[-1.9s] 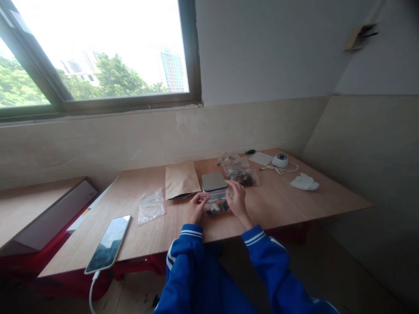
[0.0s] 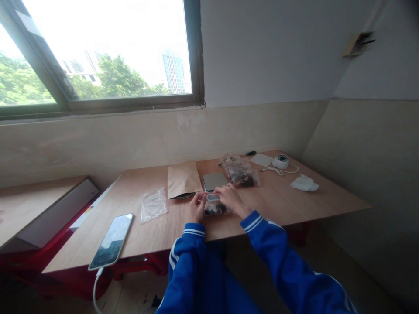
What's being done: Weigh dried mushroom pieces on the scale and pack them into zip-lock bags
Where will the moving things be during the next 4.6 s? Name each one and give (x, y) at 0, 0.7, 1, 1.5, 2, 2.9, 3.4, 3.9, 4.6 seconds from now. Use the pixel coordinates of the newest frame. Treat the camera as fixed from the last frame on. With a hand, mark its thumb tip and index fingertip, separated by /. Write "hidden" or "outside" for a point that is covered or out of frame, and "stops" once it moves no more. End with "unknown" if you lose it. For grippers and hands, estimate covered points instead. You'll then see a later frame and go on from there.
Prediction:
clear zip-lock bag of dried mushrooms: (215, 207) (217, 207) (231, 208) (245, 185) (245, 181) stops
brown kraft paper pouch: (184, 180) (184, 180) (184, 180) (184, 180) (184, 180) (190, 184) (198, 192) (196, 187) (192, 178)
left hand: (206, 195)/(208, 196) (203, 194)/(205, 195) (209, 196)/(212, 202) (210, 196)/(213, 202) (193, 197)/(191, 190) (187, 183)/(187, 181) (205, 205)/(208, 200) (200, 194)/(201, 193) (193, 181)/(193, 180)
right hand: (216, 193)/(214, 196) (221, 196)/(219, 198) (238, 194)/(234, 197) (252, 186)/(253, 182) (247, 187)/(247, 178) (199, 206)/(195, 205) unknown

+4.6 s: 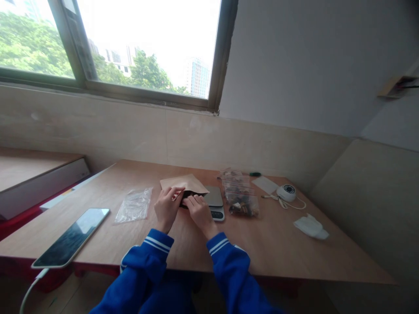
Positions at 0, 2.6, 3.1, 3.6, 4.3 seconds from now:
left hand: (183, 191)/(183, 190) (174, 205)/(179, 202) (171, 202)/(175, 198) stops

